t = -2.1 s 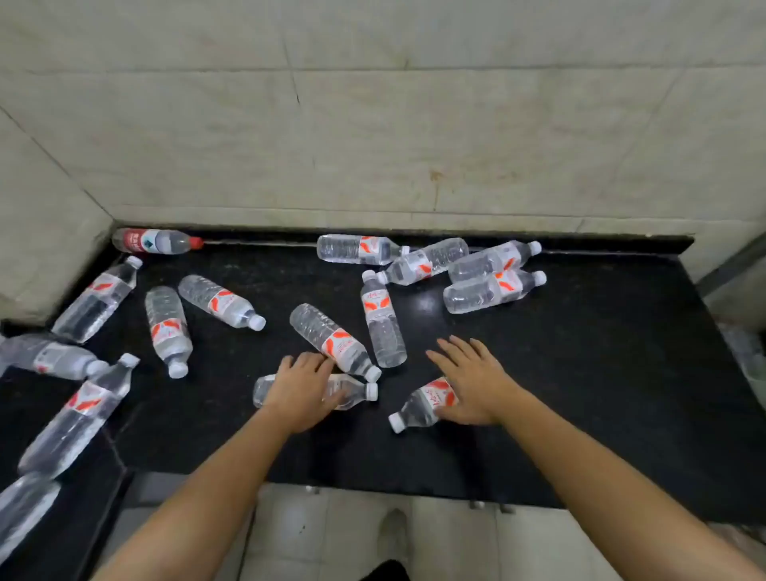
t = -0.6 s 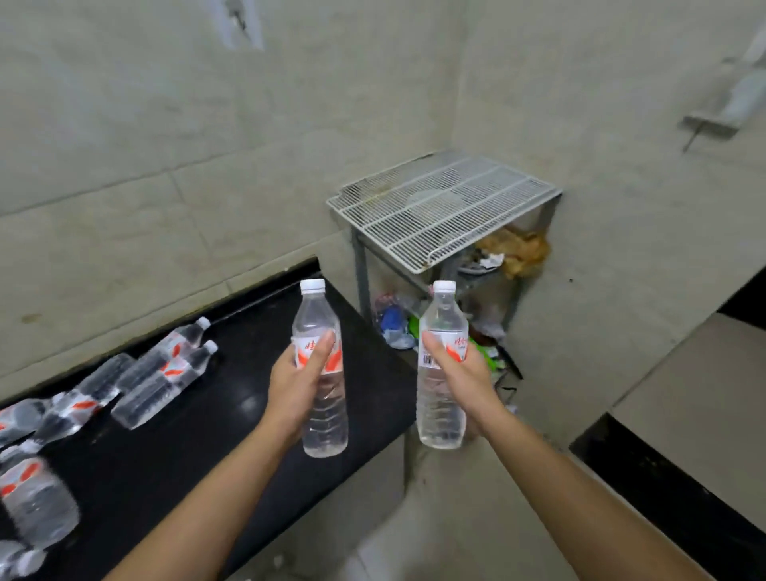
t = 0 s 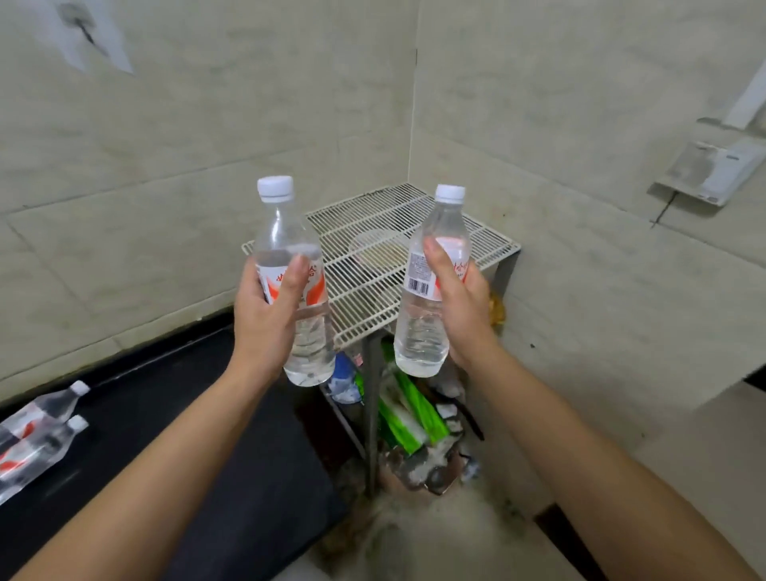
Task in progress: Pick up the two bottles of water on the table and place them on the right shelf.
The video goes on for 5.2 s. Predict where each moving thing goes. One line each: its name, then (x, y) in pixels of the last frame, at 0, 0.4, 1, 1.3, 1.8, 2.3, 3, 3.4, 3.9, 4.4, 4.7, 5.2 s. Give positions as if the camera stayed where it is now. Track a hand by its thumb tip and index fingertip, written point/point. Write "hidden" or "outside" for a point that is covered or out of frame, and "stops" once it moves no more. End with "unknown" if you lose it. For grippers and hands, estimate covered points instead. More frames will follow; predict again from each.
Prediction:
clear water bottle with white cap: (294, 285) (321, 188) (320, 159) (315, 169) stops
clear water bottle with white cap: (432, 284) (423, 187) (354, 154) (338, 168) (335, 174) (339, 163) stops
left hand: (303, 257)/(296, 252) (329, 164)/(320, 170) (328, 142)/(319, 146) (330, 183)/(315, 172) (325, 203)/(312, 195) (267, 196)/(234, 189) (26, 519)/outside outside outside outside outside outside
right hand: (423, 248)/(422, 255) (412, 156)/(413, 167) (344, 133)/(350, 139) (340, 185)/(344, 175) (341, 202)/(342, 187) (324, 175)/(326, 141) (136, 353)/(109, 305) outside outside outside outside outside

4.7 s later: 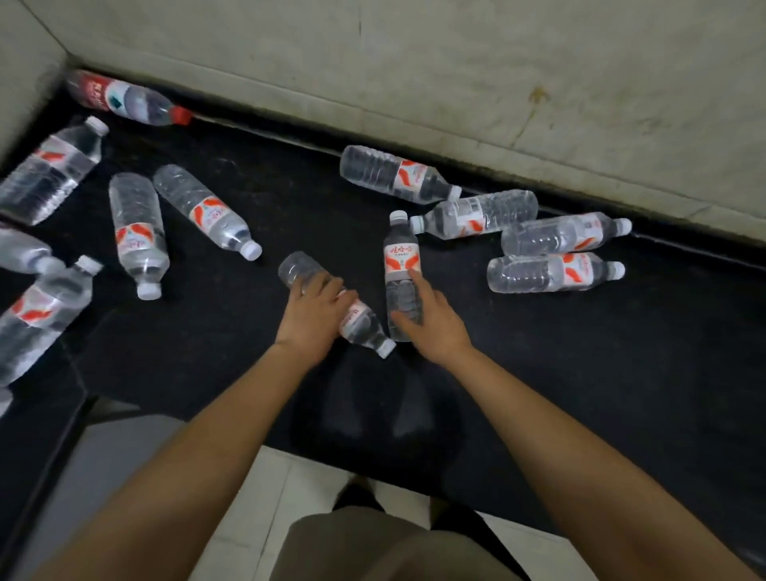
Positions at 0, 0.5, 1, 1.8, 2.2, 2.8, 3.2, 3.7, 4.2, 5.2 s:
clear water bottle with white cap: (336, 304) (356, 362) (348, 365) (360, 360) (584, 380) outside outside outside outside outside
clear water bottle with white cap: (403, 277) (440, 326) (454, 366) (521, 422) (723, 497) outside hidden outside outside outside
left hand: (325, 338)/(342, 302) (366, 336)/(354, 365) (329, 344)/(309, 325) (387, 349)/(347, 338) (623, 408)/(590, 356) unknown
right hand: (394, 314)/(415, 269) (441, 383)/(457, 319) (439, 366)/(469, 351) (501, 431)/(528, 405) (698, 502)/(765, 486) outside unknown

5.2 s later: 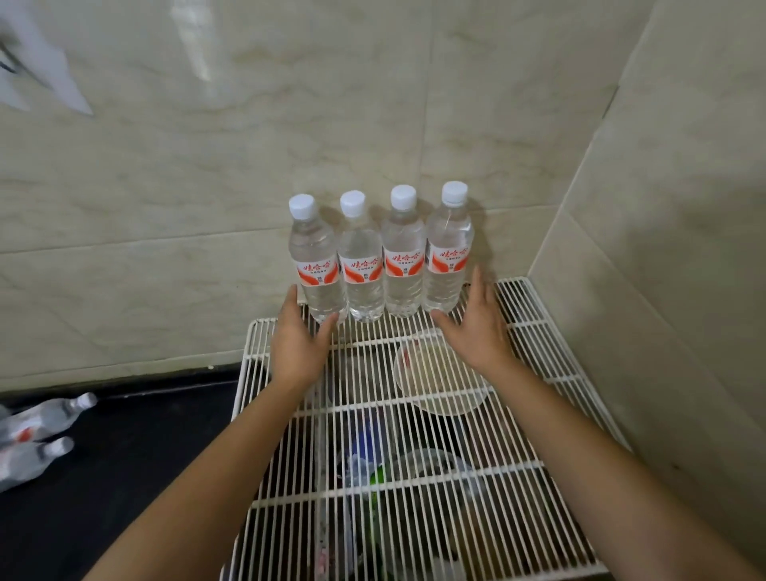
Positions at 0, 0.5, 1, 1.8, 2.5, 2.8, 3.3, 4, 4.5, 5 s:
clear water bottle with white cap: (29, 461) (29, 461) (29, 461) (29, 461) (34, 473) (44, 474) (3, 558) outside outside (25, 528)
left hand: (337, 310)/(301, 282) (129, 414)/(82, 377) outside outside outside outside outside outside outside outside
right hand: (431, 308)/(476, 260) (263, 348)/(276, 281) outside outside outside/(34, 444) outside/(38, 443) outside outside outside outside

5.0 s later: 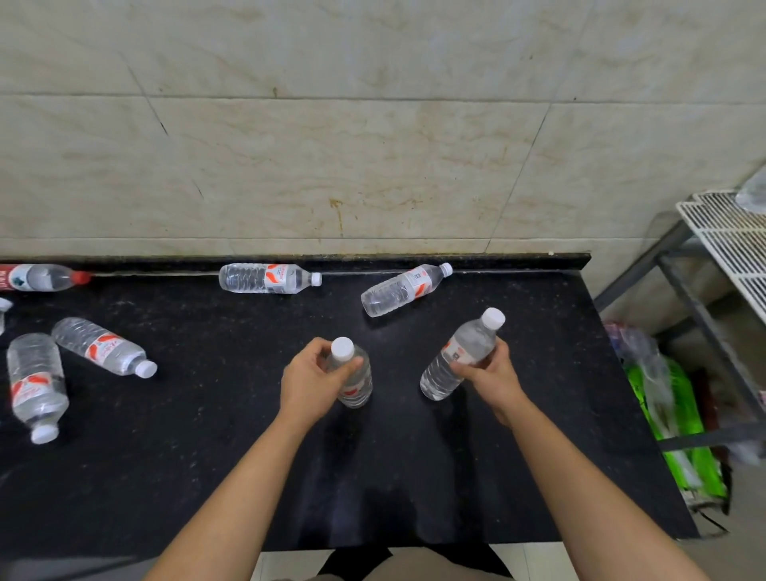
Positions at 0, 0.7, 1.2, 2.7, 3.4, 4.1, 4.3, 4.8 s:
clear water bottle with white cap: (349, 373) (356, 367) (354, 361) outside outside outside outside outside
clear water bottle with white cap: (461, 355) (446, 376) (447, 374) outside outside outside outside outside
left hand: (357, 359)/(341, 357) (372, 346)/(352, 340) (368, 338)/(347, 322) outside outside outside outside outside
right hand: (450, 368)/(478, 339) (422, 384)/(466, 346) (428, 384)/(457, 355) outside outside outside outside outside

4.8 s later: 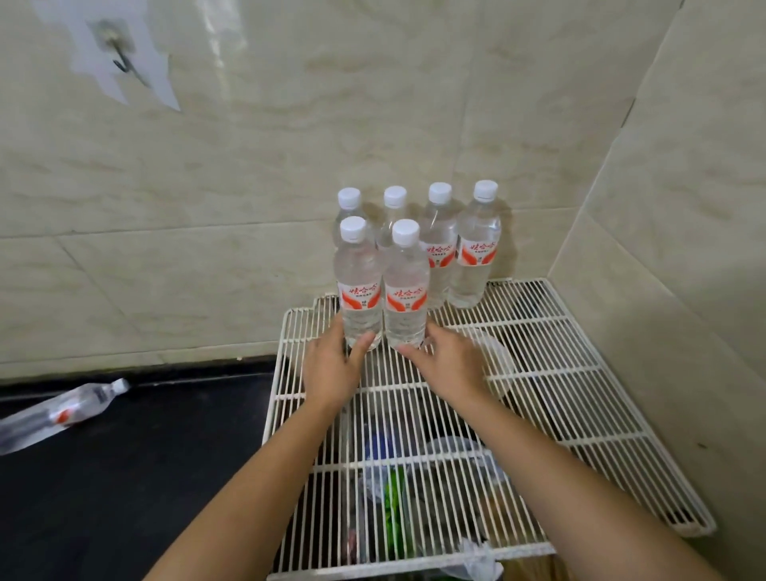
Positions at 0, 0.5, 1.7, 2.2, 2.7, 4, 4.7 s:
clear water bottle with white cap: (60, 414) (60, 414) (60, 414) (60, 414) (60, 414) outside outside
left hand: (374, 327)/(357, 313) (366, 324)/(340, 301) outside outside outside outside outside
right hand: (396, 341)/(414, 323) (393, 333)/(416, 303) outside outside outside outside outside

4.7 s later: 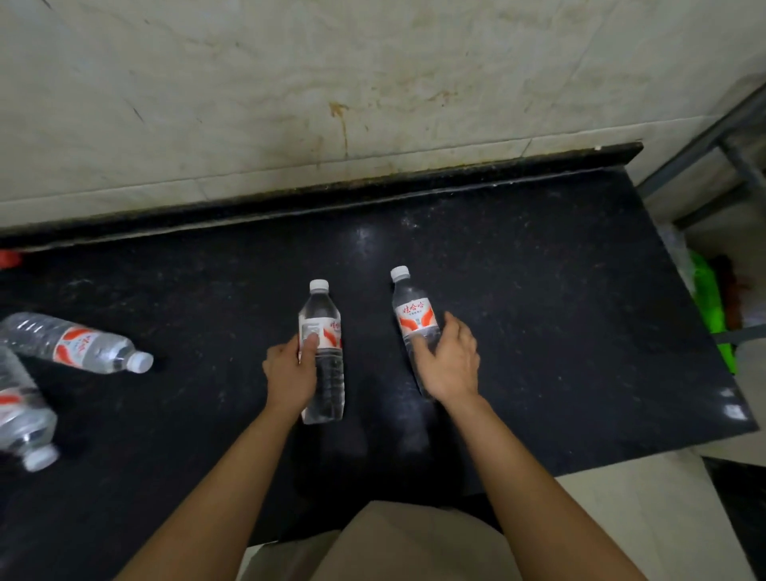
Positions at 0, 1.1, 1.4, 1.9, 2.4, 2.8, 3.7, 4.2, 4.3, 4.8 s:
clear water bottle with white cap: (321, 352) (342, 348) (498, 334) outside outside outside outside outside outside outside
clear water bottle with white cap: (416, 329) (456, 395) (585, 388) outside outside outside outside outside outside outside
left hand: (314, 328)/(316, 346) (361, 360)/(336, 342) (534, 323)/(498, 310) outside outside outside outside outside outside outside
right hand: (417, 335)/(451, 314) (434, 400)/(454, 393) (567, 396)/(600, 383) outside outside outside outside outside outside outside

